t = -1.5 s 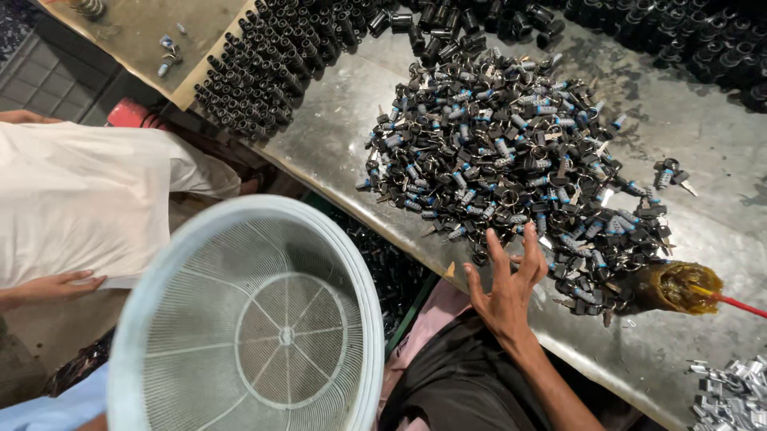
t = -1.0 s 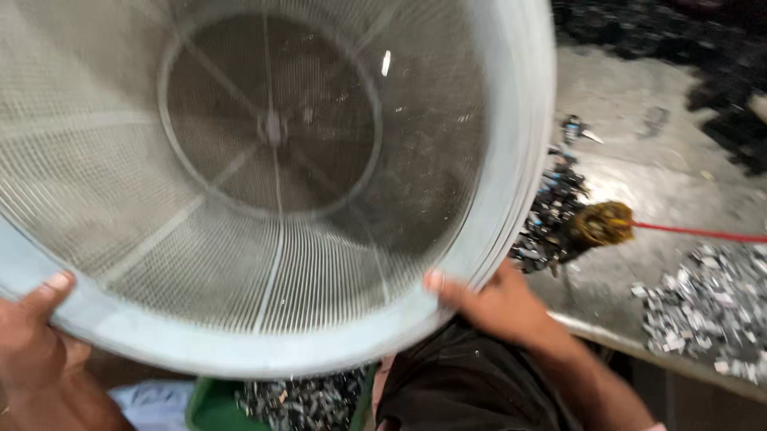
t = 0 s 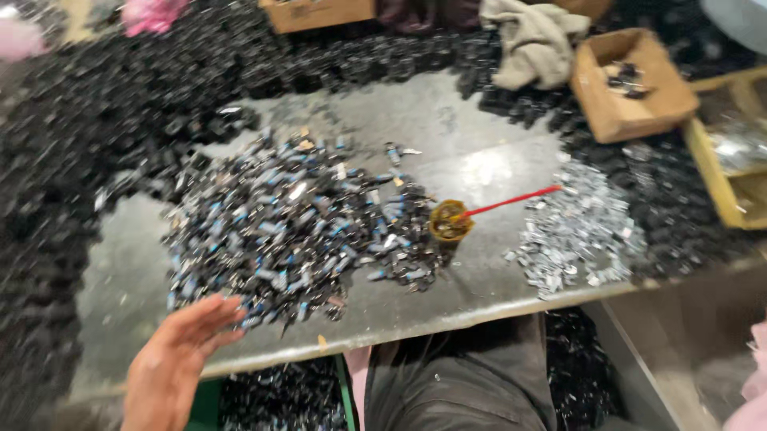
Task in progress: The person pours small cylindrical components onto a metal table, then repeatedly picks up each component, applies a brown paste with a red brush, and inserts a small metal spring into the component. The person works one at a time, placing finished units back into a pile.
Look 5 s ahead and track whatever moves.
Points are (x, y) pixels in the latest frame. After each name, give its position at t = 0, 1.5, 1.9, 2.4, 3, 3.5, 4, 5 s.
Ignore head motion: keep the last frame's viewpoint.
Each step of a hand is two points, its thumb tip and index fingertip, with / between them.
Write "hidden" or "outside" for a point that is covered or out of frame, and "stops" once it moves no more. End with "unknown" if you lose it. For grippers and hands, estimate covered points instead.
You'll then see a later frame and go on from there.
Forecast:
bunch of black-headed keys: hidden hidden hidden (436, 284) (424, 298) (413, 293) (416, 293) (401, 321)
left hand: (177, 331)/(211, 303) (410, 219)/(421, 204) (400, 222)/(408, 210) (407, 247)/(413, 236) (419, 311)/(417, 298) (391, 276)/(396, 277) (358, 265)/(367, 269) (374, 283)/(383, 290)
right hand: (520, 241)/(534, 224) (412, 315)/(424, 275) (433, 298)/(439, 272) (428, 278)/(439, 253) (437, 300)/(426, 275) (434, 299)/(429, 271) (432, 301)/(431, 275) (415, 314)/(393, 301)

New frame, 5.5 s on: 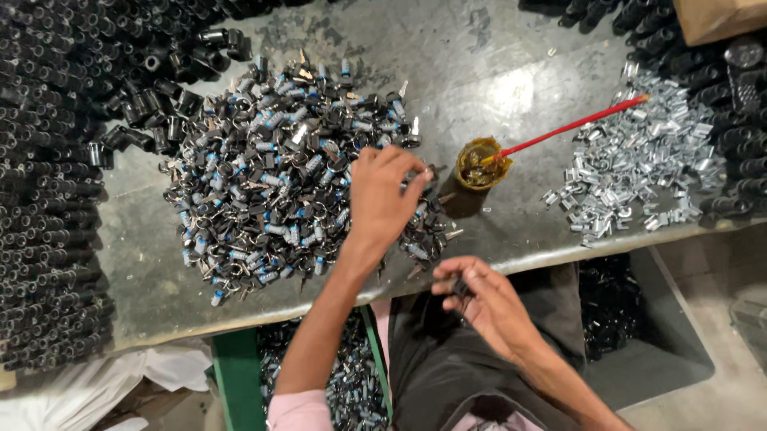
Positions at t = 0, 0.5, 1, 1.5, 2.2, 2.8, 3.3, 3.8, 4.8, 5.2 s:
bunch of black-headed keys: (463, 287) (467, 292) (482, 261) (499, 270) (446, 250) (484, 234) (501, 240) (520, 258) outside hidden
left hand: (429, 179)/(425, 176) (405, 224)/(404, 209) (447, 243)/(446, 233) (432, 239)/(426, 231) (409, 236)/(409, 221) (414, 184)/(411, 180) (381, 184)/(381, 175) (366, 215)/(363, 207) (384, 248)/(371, 230) (406, 258)/(375, 222)
right hand: (468, 267)/(442, 264) (477, 274)/(460, 273) (510, 250)/(475, 242) (502, 253)/(488, 240) (431, 269)/(441, 249) (481, 244)/(494, 231) (488, 245)/(504, 235) (517, 258)/(527, 249) outside (685, 37)/(699, 16)

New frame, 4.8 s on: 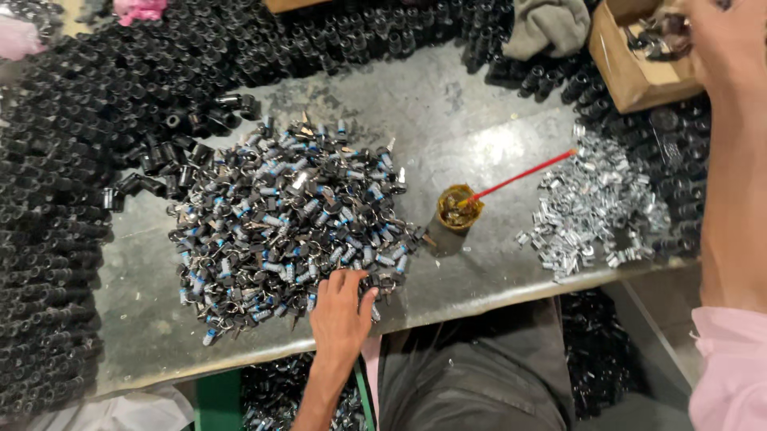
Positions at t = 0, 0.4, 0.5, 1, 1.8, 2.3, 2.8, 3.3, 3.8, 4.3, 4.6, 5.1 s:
pile of lock cylinders with keys: (288, 227) (288, 227) (288, 227) (292, 226) (292, 241) (288, 233) (279, 230) (278, 230) (280, 231) (291, 239) (292, 248) (281, 235)
left hand: (375, 291)/(362, 273) (395, 300)/(366, 265) (393, 299)/(363, 267) (368, 139)/(357, 114) (333, 147)/(319, 145) (259, 219)/(251, 200) (406, 210)/(410, 204) (384, 182)/(378, 188) (218, 180)/(232, 186) (167, 225)/(181, 223) (211, 304)/(184, 291) (304, 293)/(231, 306)
right hand: outside (625, 108)/(635, 93) (604, 195)/(602, 179) (375, 273)/(385, 203) (309, 195)/(315, 133) (321, 280)/(295, 219) (374, 281)/(407, 212) (351, 239)/(383, 179) (266, 232)/(233, 179) (260, 149)/(263, 131) (257, 154)/(275, 137) (239, 264)/(203, 237)

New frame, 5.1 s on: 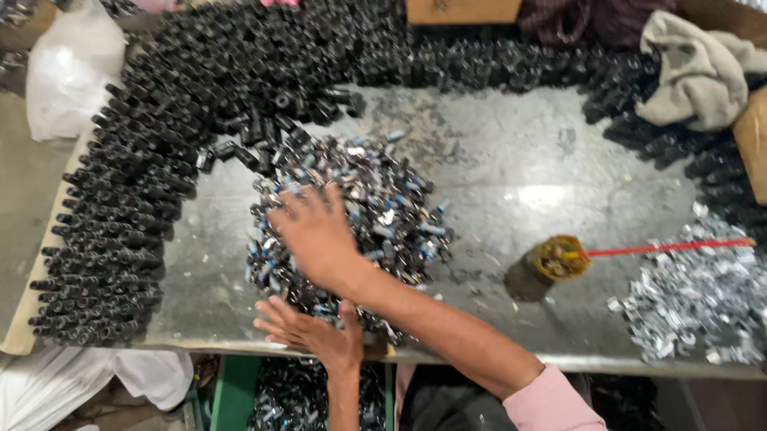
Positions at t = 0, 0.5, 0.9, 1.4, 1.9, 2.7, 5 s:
cup of brown grease: (556, 261) (556, 261) (556, 261) (556, 261) (556, 261) (506, 276) (492, 274)
grey and blue lock cylinder with key: hidden hidden hidden hidden hidden (415, 287) (445, 308)
left hand: (353, 296)/(281, 289) (423, 283)/(418, 255) (479, 316)/(465, 272) (541, 351)/(536, 295) (588, 402)/(606, 366) (417, 303)/(411, 288) (453, 311)/(446, 278)
right hand: (300, 251)/(275, 217) (508, 358)/(497, 340) (522, 347)/(520, 310) (592, 334)/(582, 286) (619, 331)/(608, 281) (490, 298)/(505, 233) unknown

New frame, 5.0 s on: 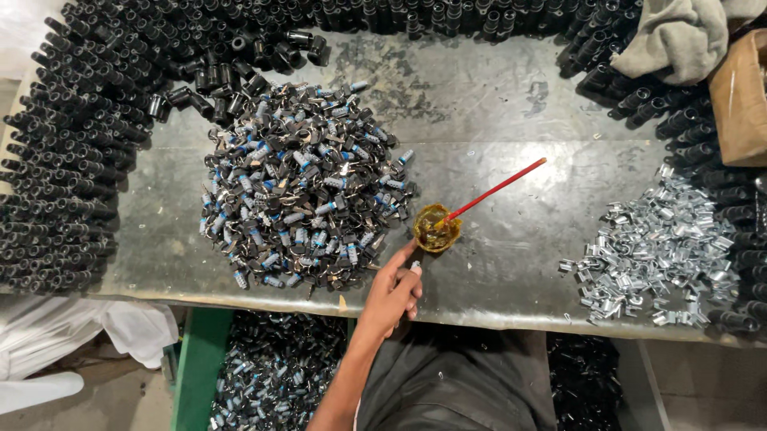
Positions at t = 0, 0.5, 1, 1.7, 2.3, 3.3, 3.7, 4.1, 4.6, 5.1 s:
grey and blue lock cylinder with key: (413, 269) (377, 275) (367, 287) (369, 323) (368, 321) (366, 324) (386, 323) (416, 304) (401, 317) (400, 315)
bunch of tiny metal springs: hidden hidden hidden (412, 295) (416, 294) (423, 294) (435, 291) stops
left hand: (420, 273)/(417, 241) (385, 276)/(389, 263) (376, 292)/(384, 276) (376, 327)/(386, 312) (377, 326)/(385, 315) (370, 330)/(382, 320) (388, 329)/(392, 309) (414, 313)/(418, 287) (407, 325)/(407, 311) (404, 323)/(403, 313)

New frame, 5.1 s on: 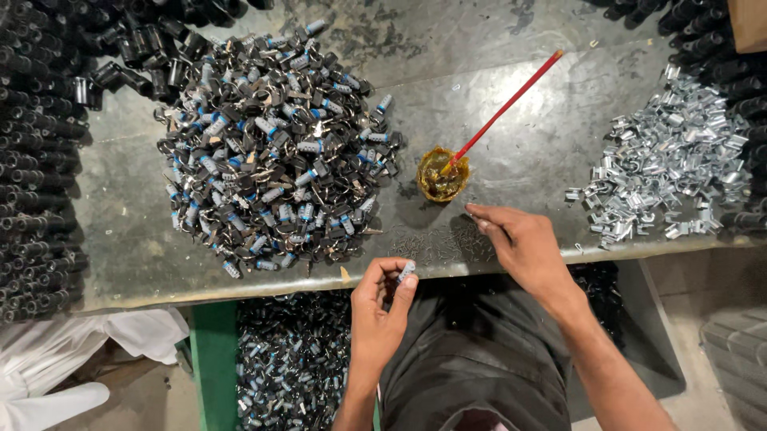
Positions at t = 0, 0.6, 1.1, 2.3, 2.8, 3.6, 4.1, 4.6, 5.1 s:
red brush: (505, 109) (505, 109) (505, 109) (505, 109) (505, 109) (505, 109) (505, 109) (549, 176) (566, 193)
grey and blue lock cylinder with key: (406, 272) (413, 270) (342, 274) (408, 288) (416, 270) (433, 289) (423, 258) (426, 221) (435, 226)
left hand: (413, 278)/(410, 269) (410, 275)/(424, 268) (338, 273)/(349, 267) (430, 285)/(428, 282) (422, 271)/(416, 265) (428, 295)/(436, 286) (411, 264)/(417, 254) (415, 232)/(423, 224) (420, 235)/(430, 227)
right hand: (486, 224)/(475, 207) (491, 224)/(488, 209) (502, 248)/(493, 225) (447, 295)/(445, 282) (461, 278)/(462, 270) (448, 298)/(450, 286) (509, 158)/(525, 108) (534, 172)/(541, 164) (567, 188)/(565, 185)

